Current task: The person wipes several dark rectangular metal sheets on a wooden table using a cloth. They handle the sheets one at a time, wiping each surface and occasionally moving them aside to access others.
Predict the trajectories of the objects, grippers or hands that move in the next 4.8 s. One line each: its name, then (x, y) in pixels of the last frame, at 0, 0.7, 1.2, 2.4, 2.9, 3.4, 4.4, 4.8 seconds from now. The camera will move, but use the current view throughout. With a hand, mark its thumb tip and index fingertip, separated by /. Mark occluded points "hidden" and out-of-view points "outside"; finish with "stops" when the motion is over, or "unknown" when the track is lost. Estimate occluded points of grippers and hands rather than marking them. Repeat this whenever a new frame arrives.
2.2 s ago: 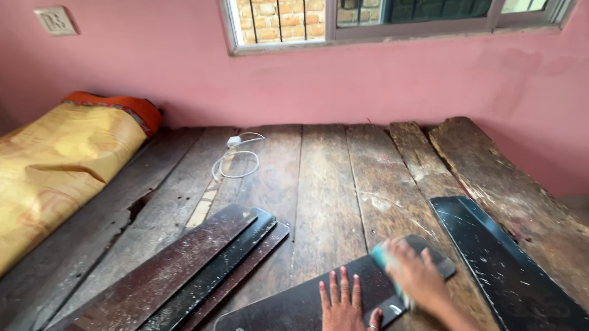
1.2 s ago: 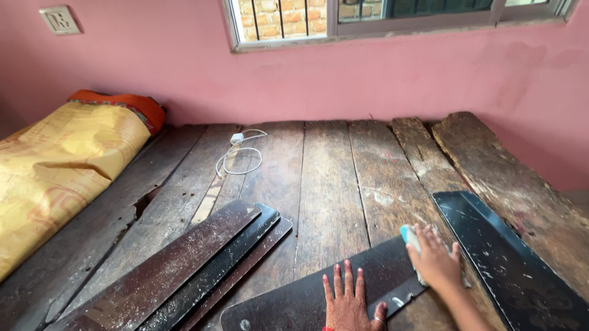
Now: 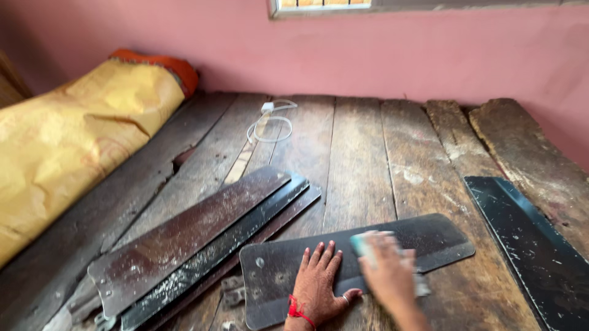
teal and white cloth: (377, 256) (360, 256) (367, 254) (391, 247) (375, 242) (369, 245) (278, 258) (297, 261)
left hand: (357, 295)/(336, 251) (327, 280)/(312, 245) (324, 276)/(307, 245) (324, 278)/(311, 250) (294, 265)/(281, 246) (241, 261)/(228, 257) (248, 271)/(241, 252) (291, 269)/(252, 242)
right hand: (363, 258)/(373, 233) (346, 257)/(356, 229) (359, 253)/(364, 231) (383, 246)/(391, 236) (357, 257)/(369, 231) (352, 261)/(362, 232) (271, 266)/(280, 242) (290, 275)/(285, 248)

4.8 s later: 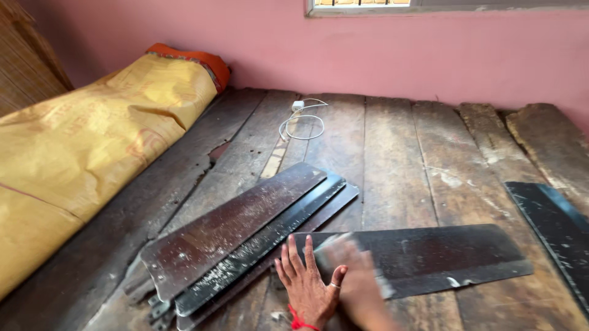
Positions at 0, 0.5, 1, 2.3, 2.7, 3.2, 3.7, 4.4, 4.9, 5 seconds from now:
teal and white cloth: (345, 257) (408, 258) (493, 249) (477, 239) (437, 252) (408, 251) (364, 257) (321, 266) (323, 261) (326, 264)
left hand: (345, 264)/(304, 237) (377, 290)/(332, 251) (386, 278)/(350, 247) (445, 281)/(413, 245) (443, 284)/(413, 243) (407, 292)/(379, 250) (354, 289)/(338, 253) (322, 273)/(290, 245) (351, 310)/(301, 253) (349, 311)/(302, 251)
right hand: (338, 272)/(333, 244) (393, 263)/(395, 238) (468, 245)/(477, 220) (471, 242)/(467, 223) (428, 261)/(425, 235) (395, 259)/(398, 233) (351, 262)/(354, 234) (312, 276)/(304, 254) (313, 280)/(313, 248) (321, 284)/(318, 252)

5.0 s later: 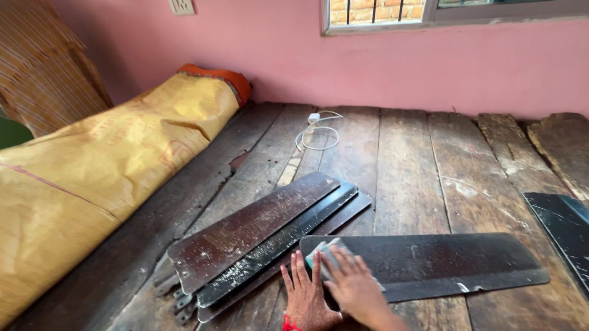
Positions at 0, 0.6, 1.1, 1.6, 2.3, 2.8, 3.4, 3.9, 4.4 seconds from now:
teal and white cloth: (333, 263) (365, 261) (405, 266) (417, 256) (507, 244) (516, 241) (474, 248) (443, 249) (402, 248)
left hand: (353, 309)/(311, 249) (353, 287)/(315, 245) (383, 280)/(351, 248) (400, 273)/(373, 243) (432, 273)/(407, 241) (453, 263)/(422, 228) (464, 254)/(426, 223) (459, 259)/(417, 222) (402, 270)/(368, 241)
right hand: (328, 282)/(326, 252) (362, 275)/(361, 249) (405, 285)/(401, 258) (417, 271)/(409, 246) (493, 247)/(492, 223) (502, 241)/(506, 220) (466, 260)/(464, 234) (426, 254)/(426, 232) (389, 258)/(394, 232)

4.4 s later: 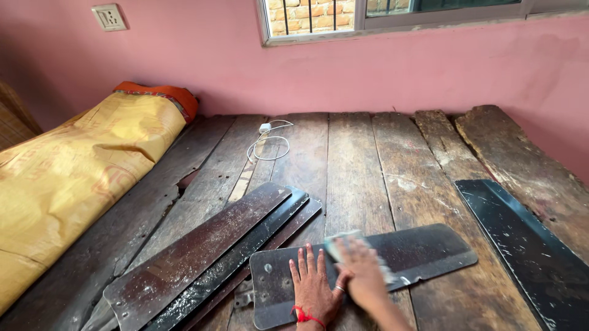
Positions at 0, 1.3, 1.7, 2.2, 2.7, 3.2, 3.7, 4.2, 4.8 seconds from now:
teal and white cloth: (352, 253) (307, 267) (355, 254) (326, 270) (316, 275) (358, 255) (390, 253) (367, 257) (341, 264)
left hand: (350, 276)/(317, 252) (282, 269)/(253, 262) (288, 269)/(248, 259) (284, 273)/(244, 261) (292, 273)/(247, 259) (302, 272)/(257, 259) (306, 274)/(264, 259) (313, 279)/(274, 259) (316, 281)/(280, 259)
right hand: (340, 264)/(342, 238) (299, 286)/(301, 255) (342, 264)/(347, 236) (320, 293)/(315, 259) (305, 298)/(304, 264) (339, 266)/(348, 237) (371, 260)/(381, 230) (356, 274)/(360, 243) (334, 285)/(336, 253)

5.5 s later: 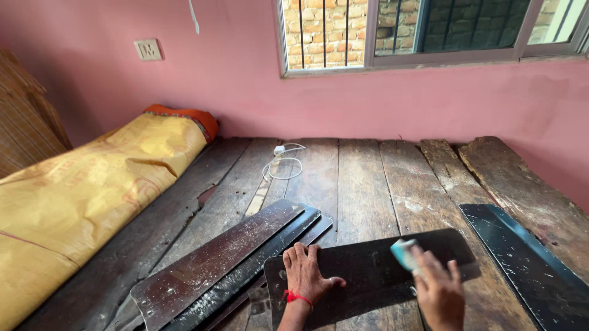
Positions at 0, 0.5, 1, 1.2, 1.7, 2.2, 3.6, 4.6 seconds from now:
teal and white cloth: (408, 256) (422, 244) (379, 309) (399, 298) (448, 276) (463, 270) (355, 278) (352, 293)
dark metal fan blade: (372, 274) (406, 282) (409, 299) (399, 288) stops
left hand: (343, 282)/(316, 247) (355, 287)/(355, 282) outside/(343, 280) outside/(343, 284) (418, 305)/(386, 268) (431, 312)/(396, 260) (322, 282)/(286, 260) (299, 286)/(271, 265)
right hand: (414, 271)/(417, 246) (430, 258)/(434, 233) (369, 314)/(368, 298) (399, 295)/(397, 283) (444, 283)/(443, 266) (452, 267)/(450, 253) (340, 281)/(340, 265) (344, 294)/(337, 272)

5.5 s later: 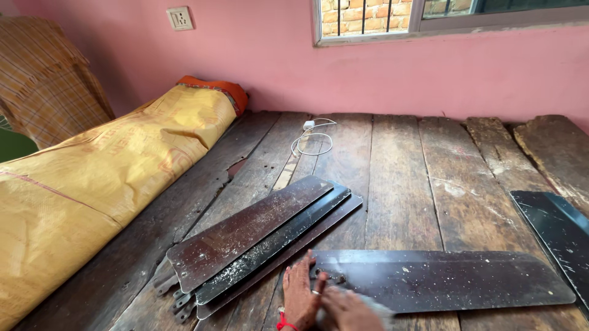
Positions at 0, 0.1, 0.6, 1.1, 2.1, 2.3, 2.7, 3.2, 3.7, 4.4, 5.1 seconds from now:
teal and white cloth: (359, 309) (364, 295) (400, 278) (439, 272) (510, 262) (485, 265) (491, 261) (467, 260) (342, 267) (359, 261) (424, 264)
left hand: (327, 273)/(306, 248) (341, 279)/(309, 252) (377, 285)/(350, 257) (419, 295)/(397, 261) (462, 291)/(426, 251) (460, 293)/(427, 252) (429, 291)/(405, 257) (353, 271)/(328, 247) (334, 285)/(302, 249) (354, 265)/(318, 239) (370, 291)/(341, 258)
right hand: (343, 297)/(338, 273) (366, 291)/(361, 266) (386, 280)/(386, 262) (420, 273)/(424, 250) (489, 264)/(494, 244) (465, 259)/(469, 245) (471, 255)/(479, 244) (447, 253)/(457, 235) (338, 266)/(333, 255) (353, 258)/(352, 240) (410, 258)/(423, 242)

